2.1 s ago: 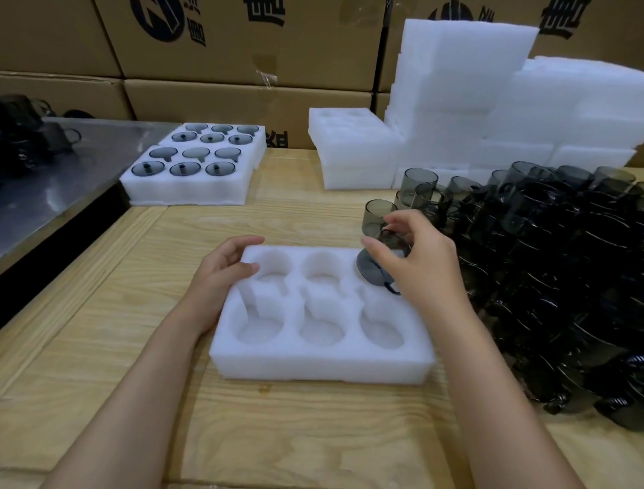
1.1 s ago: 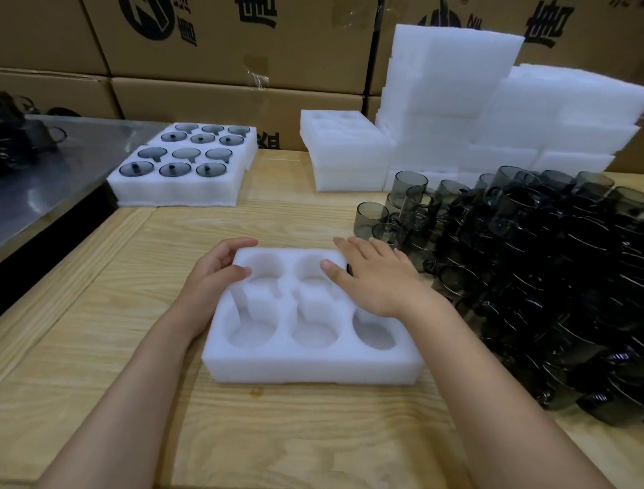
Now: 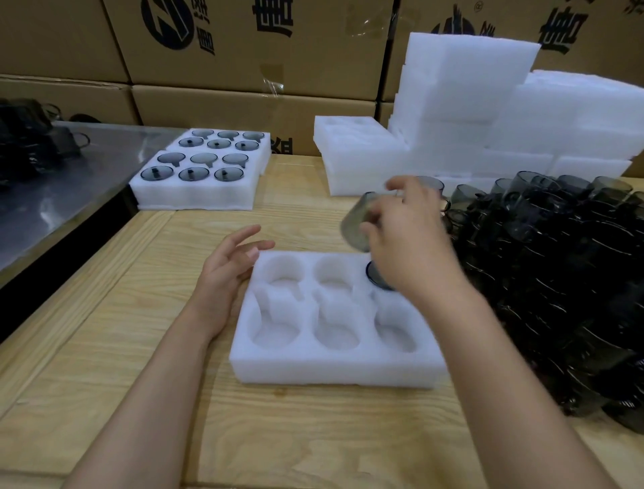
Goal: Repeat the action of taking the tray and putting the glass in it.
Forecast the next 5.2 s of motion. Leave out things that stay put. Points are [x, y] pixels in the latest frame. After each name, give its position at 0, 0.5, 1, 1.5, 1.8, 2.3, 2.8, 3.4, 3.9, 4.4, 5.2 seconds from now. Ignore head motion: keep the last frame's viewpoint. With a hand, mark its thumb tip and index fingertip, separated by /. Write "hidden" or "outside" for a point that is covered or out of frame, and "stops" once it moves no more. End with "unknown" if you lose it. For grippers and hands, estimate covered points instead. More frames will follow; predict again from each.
smoked glass mug: [363, 222] [277, 244] [315, 253] [337, 256] [343, 267] [340, 274] stops
smoked glass mug: [387, 224] [387, 224] [387, 224] [387, 224] [387, 224] [387, 224] [387, 224] [382, 226] [316, 232] [282, 255] [293, 260]
left hand: [258, 255]/[264, 230] [279, 269]/[290, 253] [287, 277]/[296, 247] [283, 280]/[291, 241] [284, 283]/[294, 246] [285, 285]/[295, 247] [285, 283]/[295, 248] [284, 284]/[295, 249] [275, 272]/[265, 219] [290, 291]/[292, 239] [274, 268]/[281, 231]
right hand: [368, 222]/[360, 219] [272, 261]/[270, 241] [298, 256]/[320, 217] [321, 251]/[337, 217] [328, 266]/[339, 228] [289, 235]/[315, 213] [290, 258]/[302, 242] [388, 224]/[388, 214] [322, 237]/[311, 228] [297, 253]/[291, 223] [307, 269]/[309, 242]

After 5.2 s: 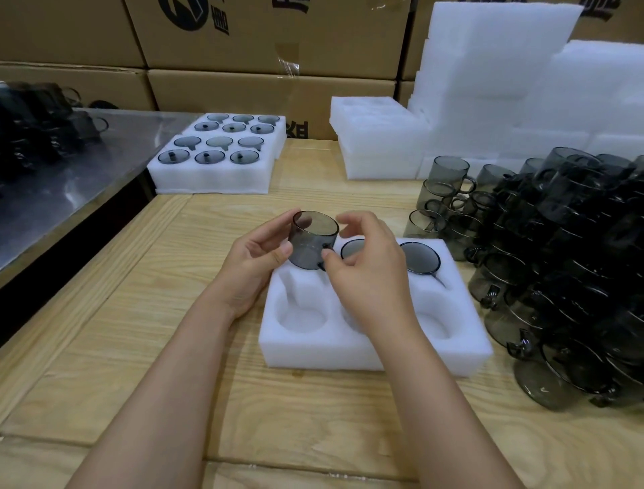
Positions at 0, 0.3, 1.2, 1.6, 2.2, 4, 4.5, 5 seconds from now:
smoked glass mug: [312, 240] [310, 246] [308, 254] stops
smoked glass mug: [423, 226] [423, 226] [423, 226] [422, 226] [415, 223] [294, 295] [300, 302] [305, 309]
left hand: [292, 249]/[299, 211] [289, 247]/[307, 218] [300, 247]/[308, 224] [294, 262]/[309, 238] [291, 259]/[308, 237] [267, 217]/[308, 230] unknown
right hand: [326, 249]/[329, 221] [322, 245]/[314, 237] [306, 270]/[314, 255] [443, 222]/[435, 225] [424, 220]/[425, 228] [255, 317]/[276, 269] [220, 283]/[253, 232] [277, 240]/[286, 234]

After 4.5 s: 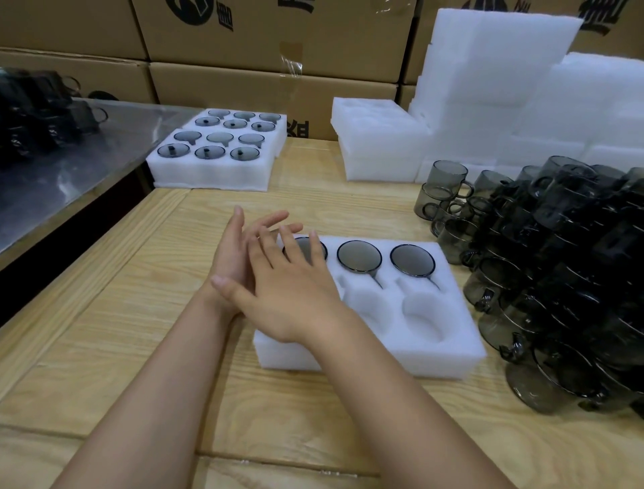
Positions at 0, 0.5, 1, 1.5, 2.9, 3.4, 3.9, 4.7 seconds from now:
smoked glass mug: [488, 283] [488, 283] [487, 279] [477, 266] [376, 267] [385, 297] [374, 303] [370, 310]
right hand: [217, 278]/[251, 229] [277, 236]/[285, 231] [480, 270]/[487, 268] [483, 262]/[478, 252] [333, 286]/[373, 224] [371, 303]/[359, 255] [355, 315]/[338, 262] [321, 265]/[326, 233]

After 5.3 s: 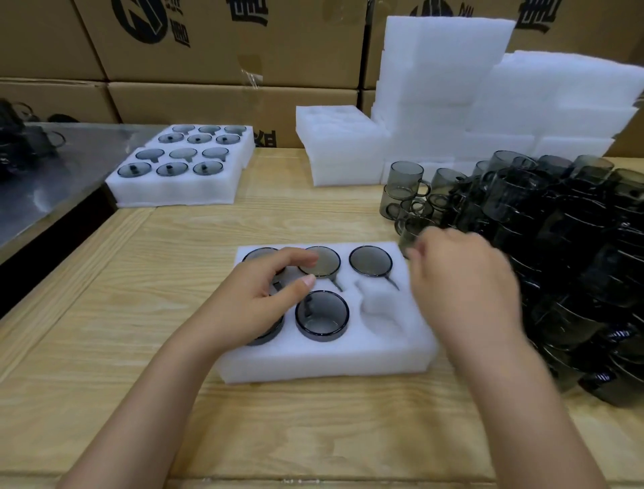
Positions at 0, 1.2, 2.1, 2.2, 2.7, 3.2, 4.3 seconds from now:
smoked glass mug: [465, 308] [402, 262] [397, 302] [395, 304] [385, 307] [383, 318] [211, 88]
left hand: [312, 275]/[322, 259] [414, 291]/[413, 211] [391, 330]/[398, 263] [387, 330]/[393, 271] [361, 329]/[390, 249] [324, 220]/[338, 205] [306, 283]/[250, 225]
right hand: [422, 249]/[425, 252] [367, 270]/[400, 223] [370, 307]/[367, 258] [367, 312]/[362, 262] [352, 318]/[353, 269] [322, 256]/[336, 226] [385, 263]/[370, 272]

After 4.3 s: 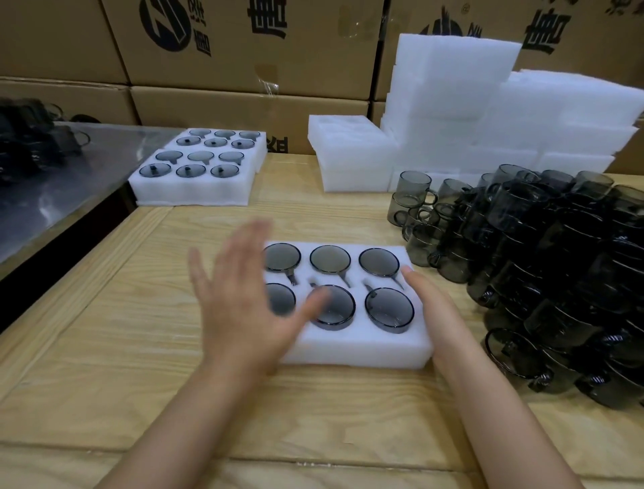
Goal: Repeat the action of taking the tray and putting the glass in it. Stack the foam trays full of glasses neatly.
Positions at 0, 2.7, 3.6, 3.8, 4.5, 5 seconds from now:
white foam tray: [334, 302] [217, 111] [210, 120] stops
white foam tray: [351, 139] [351, 139] [259, 175] [284, 235] [312, 281] [326, 305]
left hand: [322, 282]/[270, 227] [250, 105]/[232, 99] [301, 220]/[279, 216] [333, 299]/[314, 279] [223, 240]/[226, 223] [245, 236]/[252, 235]
right hand: [394, 268]/[379, 276] [279, 246]/[280, 276] [315, 247]/[327, 219] [367, 258]/[367, 234] [387, 293]/[384, 279] [404, 284]/[403, 286]

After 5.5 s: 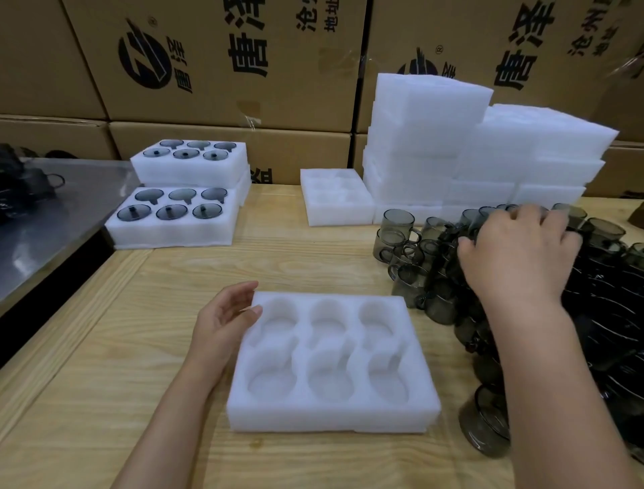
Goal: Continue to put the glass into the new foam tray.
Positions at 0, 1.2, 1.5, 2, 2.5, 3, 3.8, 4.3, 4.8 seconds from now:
white foam tray: [330, 360] [333, 369] [333, 369] [343, 368] [344, 370] [341, 370] [342, 366] [346, 372] [346, 372]
smoked glass mug: [523, 227] [289, 305] [289, 303] [395, 302] [392, 322] [389, 332] [386, 319] stops
smoked glass mug: [396, 226] [396, 226] [396, 226] [396, 226] [396, 226] [396, 226] [393, 226] [296, 292] [283, 298]
left hand: [263, 312]/[259, 287] [259, 303]/[274, 289] [262, 314]/[272, 297] [272, 333]/[279, 287] [273, 336]/[279, 288] [270, 334]/[280, 289] [260, 309]/[268, 287] [275, 322]/[278, 280] [258, 301]/[275, 279]
right hand: [474, 239]/[507, 227] [300, 313]/[288, 307] [267, 288]/[305, 257] [371, 288]/[374, 260] [372, 319]/[366, 280] [343, 304]/[354, 278] [400, 236]/[399, 218] [298, 288]/[294, 297] [269, 301]/[276, 257]

